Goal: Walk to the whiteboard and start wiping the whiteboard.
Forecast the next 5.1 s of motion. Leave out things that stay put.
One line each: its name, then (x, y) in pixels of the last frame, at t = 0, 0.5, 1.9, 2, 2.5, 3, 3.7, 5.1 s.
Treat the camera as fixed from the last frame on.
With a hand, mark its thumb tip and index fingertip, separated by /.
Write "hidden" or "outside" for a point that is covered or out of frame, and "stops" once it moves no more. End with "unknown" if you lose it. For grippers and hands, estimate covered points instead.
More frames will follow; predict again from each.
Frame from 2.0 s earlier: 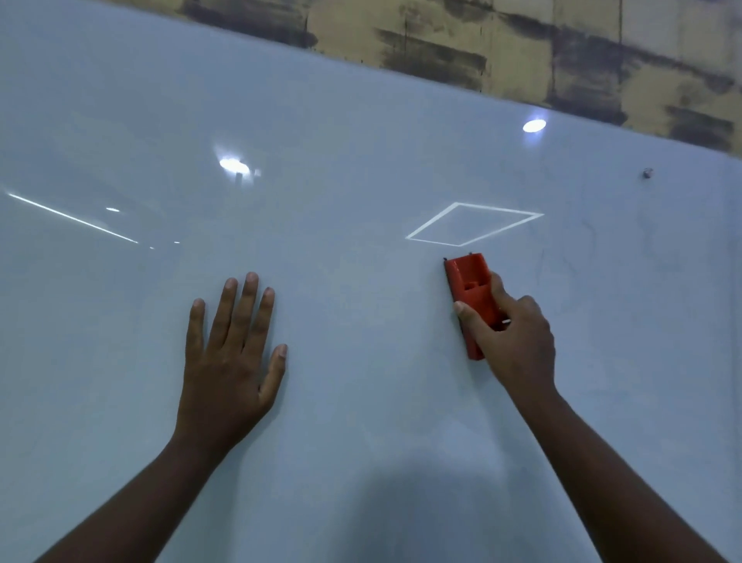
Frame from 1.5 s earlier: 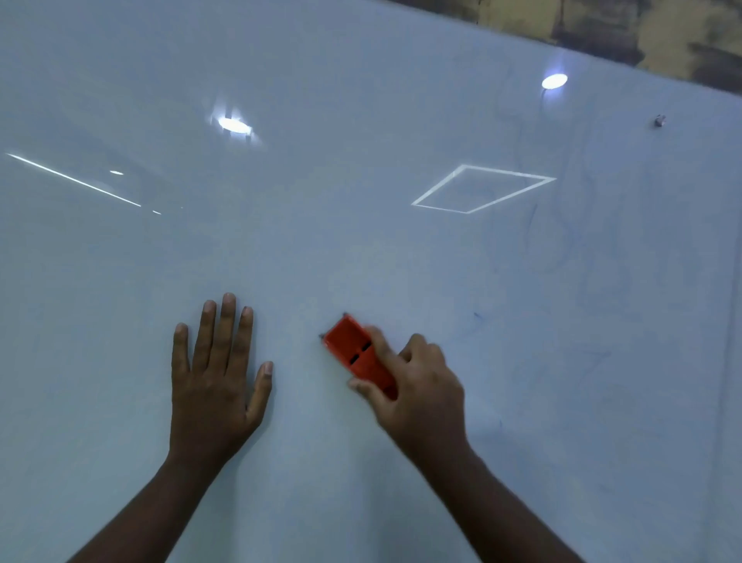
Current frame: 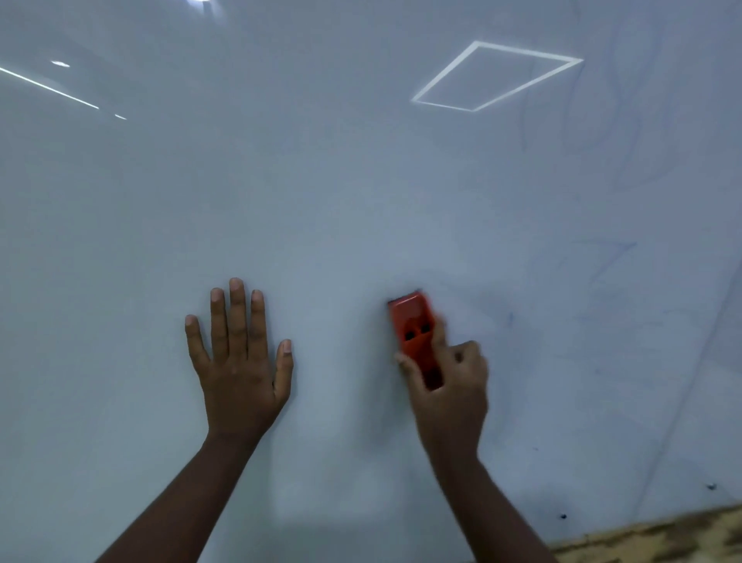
red whiteboard eraser: (419, 337) (475, 356) (376, 489) (418, 473) (436, 543) (401, 539) (464, 444) (488, 471)
left hand: (278, 337)/(243, 293) (289, 380)/(258, 340) (308, 462)/(279, 425) (308, 467)/(280, 430) (307, 488)/(282, 450) (297, 516)/(279, 474) (307, 494)/(309, 456) (406, 479)/(409, 442)
right hand: (397, 366)/(429, 327) (461, 364)/(502, 341) (366, 508)/(399, 469) (410, 486)/(445, 464) (440, 527)/(427, 544) (398, 534)/(390, 553) (467, 437)/(469, 440) (487, 469)/(494, 465)

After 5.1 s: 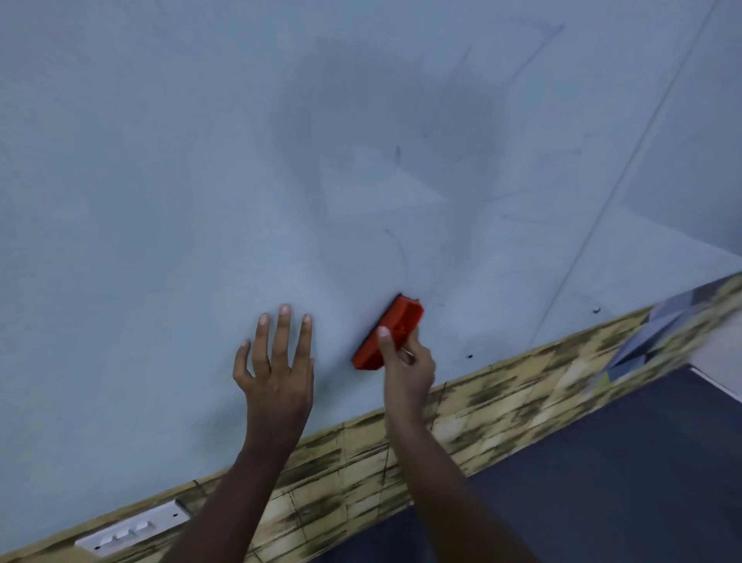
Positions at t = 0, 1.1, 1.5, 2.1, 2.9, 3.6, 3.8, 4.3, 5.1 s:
red whiteboard eraser: (388, 332) (440, 296) (427, 279) (357, 257) (355, 207) (518, 48) (373, 137) outside outside
left hand: (302, 354)/(295, 318) (336, 331)/(322, 299) (303, 297)/(291, 264) (292, 260)/(264, 215) (264, 203)/(240, 151) (249, 66)/outside (252, 73)/outside (254, 78)/outside outside
right hand: (386, 330)/(395, 325) (425, 302)/(438, 292) (423, 288)/(447, 266) (346, 270)/(375, 233) (353, 228)/(370, 181) (498, 65)/(539, 32) (366, 164)/(388, 103) outside outside

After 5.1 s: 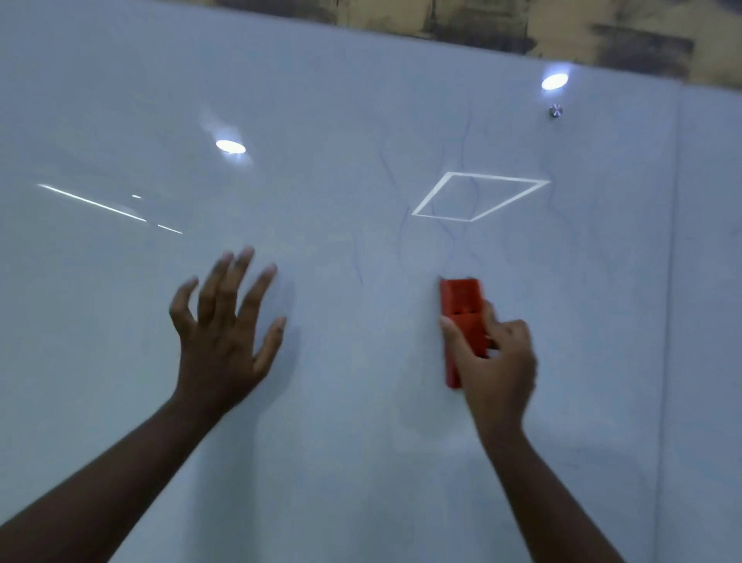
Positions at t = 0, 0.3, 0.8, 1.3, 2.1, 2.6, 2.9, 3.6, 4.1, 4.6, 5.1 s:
red whiteboard eraser: (464, 326) (489, 309) (329, 274) (480, 227) (465, 145) (294, 126) (407, 76) (307, 58) (499, 89) (456, 156) (416, 161)
left hand: (265, 304)/(250, 255) (253, 266)/(232, 215) (253, 268)/(233, 216) (276, 201)/(256, 149) (276, 204)/(255, 152) (284, 184)/(260, 130) (283, 149)/(260, 93) (284, 149)/(255, 94) (307, 166)/(289, 112) (373, 202)/(360, 150) (374, 206)/(358, 154)
right hand: (454, 322)/(490, 305) (481, 293)/(512, 293) (319, 282)/(353, 250) (467, 209)/(499, 204) (451, 129)/(489, 107) (283, 133)/(314, 101) (393, 77)/(431, 59) (305, 59)/(339, 19) (488, 91)/(527, 70) (463, 160)/(490, 125) (411, 170)/(437, 129)

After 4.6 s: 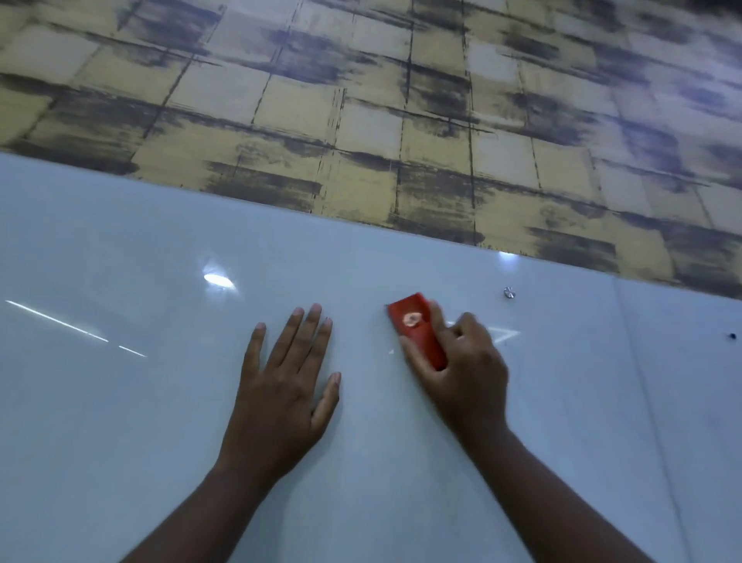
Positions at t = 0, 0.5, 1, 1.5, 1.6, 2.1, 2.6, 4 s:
red whiteboard eraser: (419, 331) (377, 335) (437, 298) (379, 407) (380, 419) (514, 459) outside outside
left hand: (328, 375)/(320, 320) (330, 378)/(317, 323) (323, 389)/(314, 332) (324, 425)/(310, 362) (321, 436)/(308, 373) (324, 536)/(301, 465) outside outside
right hand: (425, 337)/(450, 304) (370, 344)/(399, 305) (436, 302)/(467, 278) (371, 418)/(399, 371) (380, 430)/(405, 381) (509, 470)/(547, 436) outside outside

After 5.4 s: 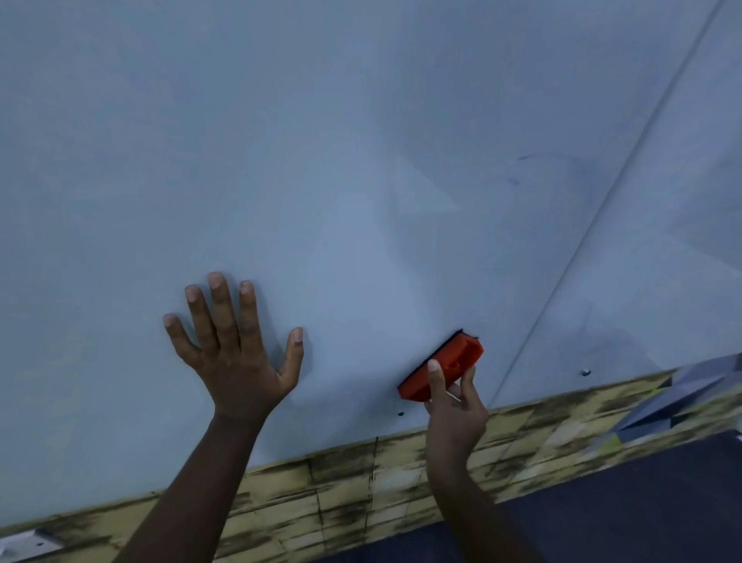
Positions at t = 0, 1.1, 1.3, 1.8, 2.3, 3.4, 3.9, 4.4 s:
red whiteboard eraser: (441, 366) (437, 407) (447, 393) (341, 433) (439, 417) (491, 387) (445, 345) (547, 288)
left hand: (291, 323)/(232, 283) (298, 361)/(257, 323) (299, 362)/(258, 325) (301, 364)/(262, 330) (302, 371)/(267, 338) (355, 312)/(365, 283) (362, 324)/(356, 281) (371, 334)/(357, 295)
right hand: (437, 363)/(466, 353) (448, 399)/(441, 411) (455, 382)/(445, 394) (338, 432)/(341, 437) (452, 414)/(444, 425) (507, 371)/(503, 375) (435, 359)/(464, 325) (514, 307)/(550, 276)

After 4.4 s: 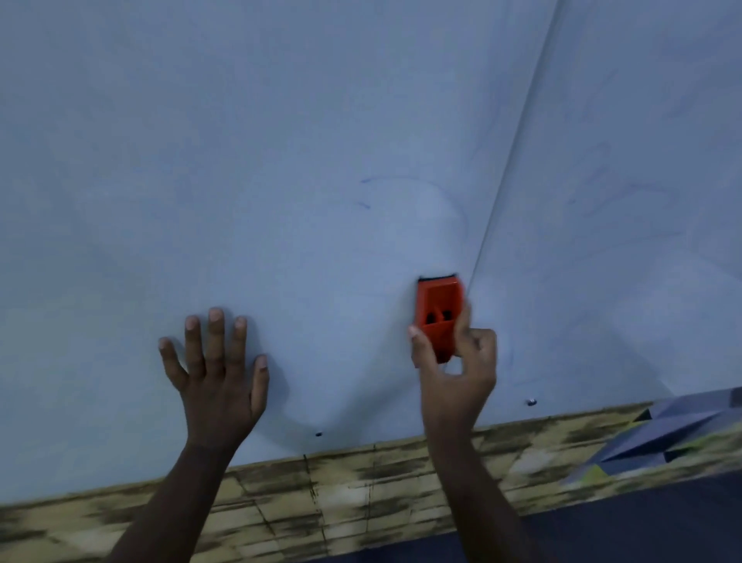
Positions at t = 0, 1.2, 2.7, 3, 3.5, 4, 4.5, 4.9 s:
red whiteboard eraser: (439, 317) (290, 300) (319, 198) (295, 185) (468, 53) (356, 18) outside outside
left hand: (256, 356)/(226, 317) (179, 226)/(149, 160) (202, 233)/(157, 168) (153, 158)/(85, 63) outside outside outside unknown
right hand: (402, 336)/(446, 305) (284, 311)/(321, 251) (296, 223)/(347, 154) (284, 203)/(340, 127) (446, 25)/(514, 8) (331, 7)/outside outside outside

